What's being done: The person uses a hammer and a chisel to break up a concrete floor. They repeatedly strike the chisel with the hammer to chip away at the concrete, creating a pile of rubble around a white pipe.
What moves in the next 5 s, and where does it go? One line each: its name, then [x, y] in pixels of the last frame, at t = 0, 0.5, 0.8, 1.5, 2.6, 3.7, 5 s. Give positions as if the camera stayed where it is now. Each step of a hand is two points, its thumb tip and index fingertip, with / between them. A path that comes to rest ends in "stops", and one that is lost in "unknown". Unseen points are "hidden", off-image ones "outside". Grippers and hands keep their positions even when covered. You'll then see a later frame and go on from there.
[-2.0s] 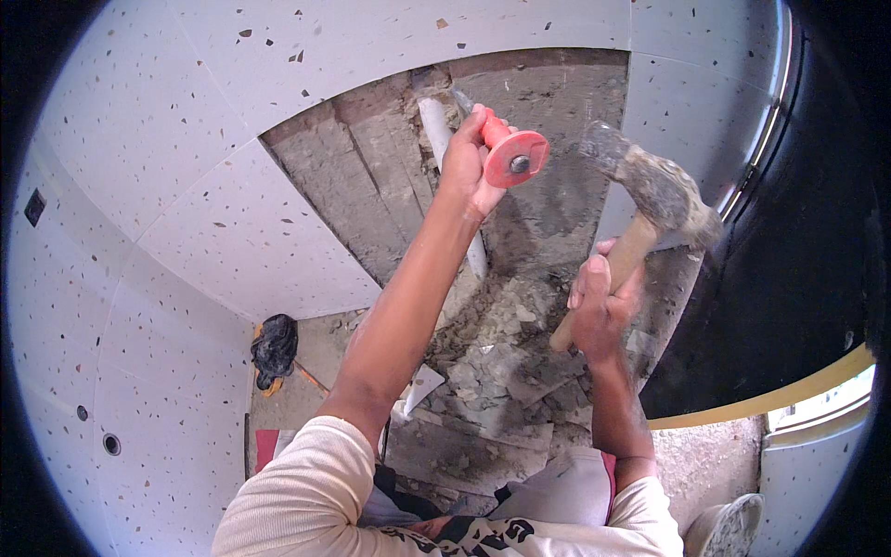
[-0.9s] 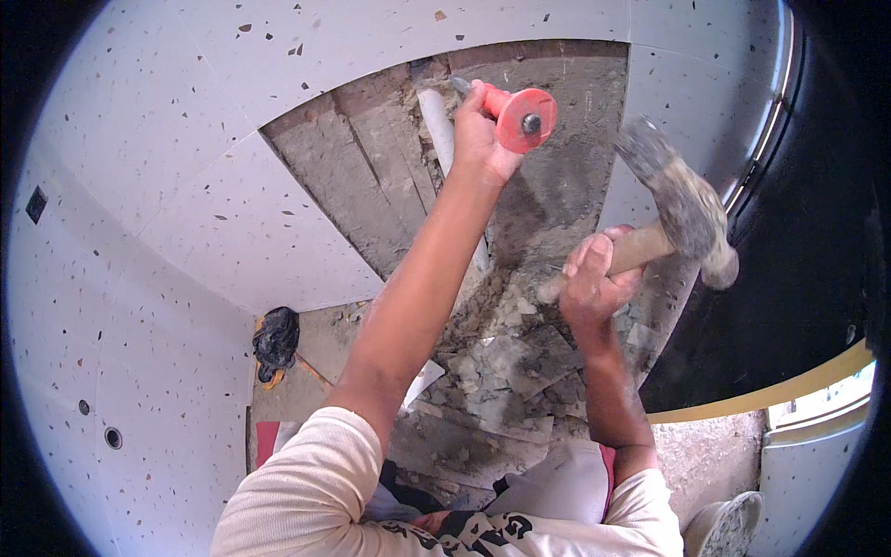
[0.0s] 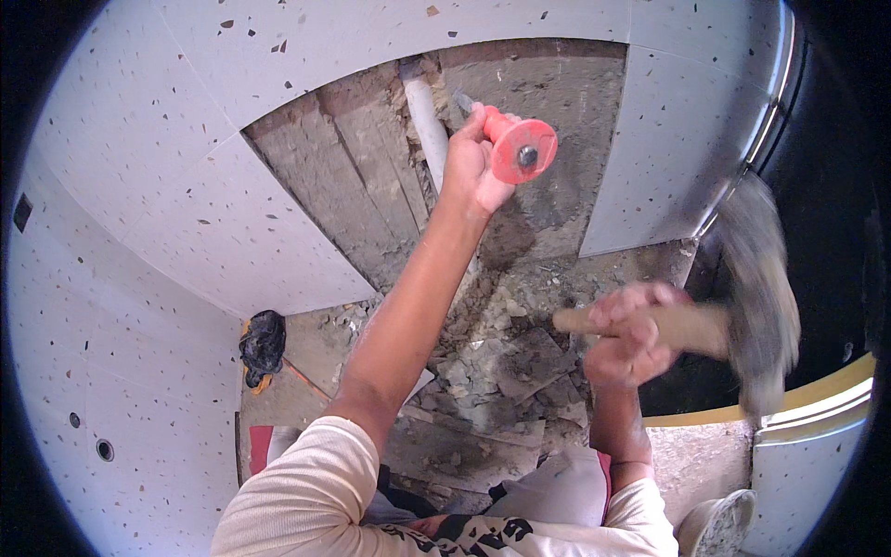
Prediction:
chisel with red handle and guard: [507, 136] [493, 134] [488, 135] [497, 164] [492, 162] [487, 154] [488, 148]
ball-peen hammer with wooden handle: [717, 320] [687, 291] [551, 212] [710, 359] [688, 297] [606, 239] [654, 290]
left hand: [471, 106]/[494, 116] [462, 105]/[482, 109] [458, 108]/[484, 112] [468, 133]/[488, 139] [462, 135]/[484, 139] [456, 130]/[477, 133] [458, 122]/[481, 125]
right hand: [633, 313]/[641, 276] [585, 292]/[592, 272] [544, 256]/[553, 247] [615, 348]/[637, 312] [626, 319]/[632, 289] [567, 277]/[578, 263] [575, 288]/[582, 276]

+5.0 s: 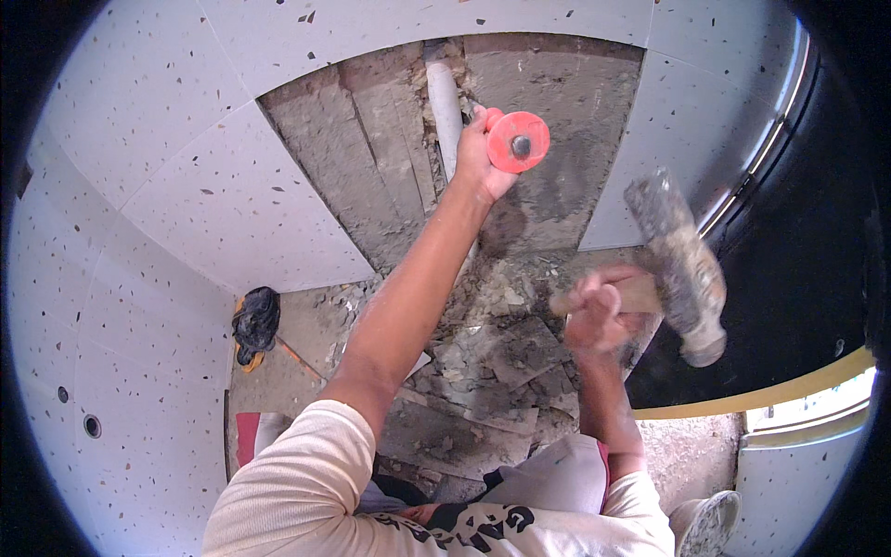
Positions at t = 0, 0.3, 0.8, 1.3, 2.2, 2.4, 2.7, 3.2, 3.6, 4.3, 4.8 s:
chisel with red handle and guard: [507, 134] [499, 128] [505, 133] [472, 177] [429, 154] [431, 155] [423, 155] [393, 165] [416, 191] [436, 163] [431, 164]
ball-peen hammer with wooden handle: [660, 281] [580, 200] [578, 209] [588, 230] [470, 234] [475, 298] [462, 254] [489, 240] [509, 243] [471, 237] [453, 236]
left hand: [479, 107]/[502, 111] [471, 104]/[500, 103] [488, 113]/[507, 125] [450, 144]/[472, 150] [412, 129]/[431, 136] [407, 127]/[424, 131] [408, 127]/[425, 132] [393, 134]/[407, 145] [412, 156]/[426, 169] [421, 141]/[441, 151] [424, 139]/[440, 151]
right hand: [586, 273]/[592, 262] [565, 233]/[577, 229] [559, 235]/[567, 235] [574, 266]/[572, 265] [468, 274]/[492, 247] [465, 290]/[483, 260] [460, 288]/[485, 255] [481, 276]/[505, 256] [499, 281]/[513, 266] [483, 278]/[498, 258] [466, 271]/[484, 255]

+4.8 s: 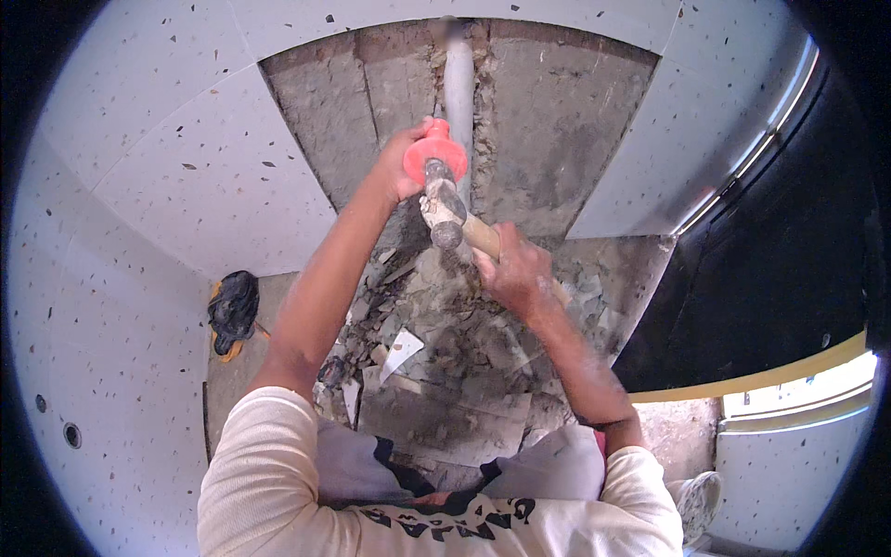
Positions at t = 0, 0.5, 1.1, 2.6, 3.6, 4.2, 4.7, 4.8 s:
chisel with red handle and guard: [436, 146] [425, 154] [428, 138] [423, 163] [423, 176] [428, 172] [436, 161] [437, 160]
ball-peen hammer with wooden handle: [462, 221] [492, 247] [459, 197] [454, 227] [478, 250] [485, 303] [471, 236] [471, 246]
left hand: [430, 120]/[446, 133] [421, 118]/[438, 130] [421, 113]/[432, 120] [417, 138]/[433, 145] [420, 148]/[435, 157] [423, 144]/[438, 149] [429, 140]/[445, 144] [429, 139]/[444, 144]
right hand: [475, 258]/[494, 242] [494, 282]/[509, 268] [472, 241]/[496, 222] [467, 265]/[486, 244] [475, 287]/[495, 263] [468, 319]/[495, 288] [471, 270]/[493, 251] [474, 280]/[494, 256]

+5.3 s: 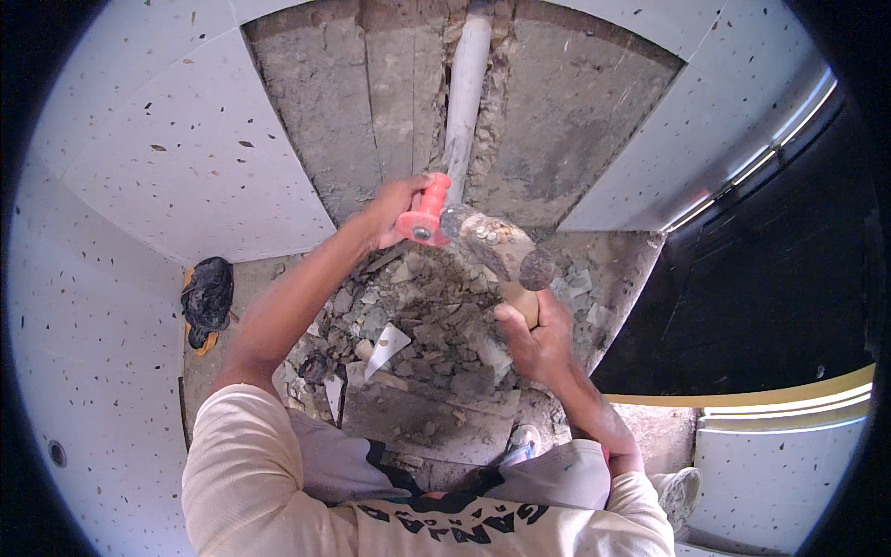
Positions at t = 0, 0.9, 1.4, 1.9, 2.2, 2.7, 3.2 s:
chisel with red handle and guard: [430, 203] [443, 140] [425, 160] [473, 187] [467, 254] [423, 275] [389, 283]
ball-peen hammer with wooden handle: [508, 267] [518, 263] [504, 243] [528, 265] [536, 289] [521, 333] [514, 349]
left hand: [429, 169]/[442, 183] [439, 113]/[454, 117] [432, 133]/[446, 144] [473, 166]/[483, 178] [478, 222]/[477, 238] [430, 268]/[419, 277] [392, 291]/[380, 282]
right hand: [495, 306]/[511, 286] [496, 299]/[521, 274] [497, 282]/[515, 269] [518, 303]/[530, 289] [527, 318]/[536, 311] [524, 357]/[537, 349] [513, 371]/[528, 354]

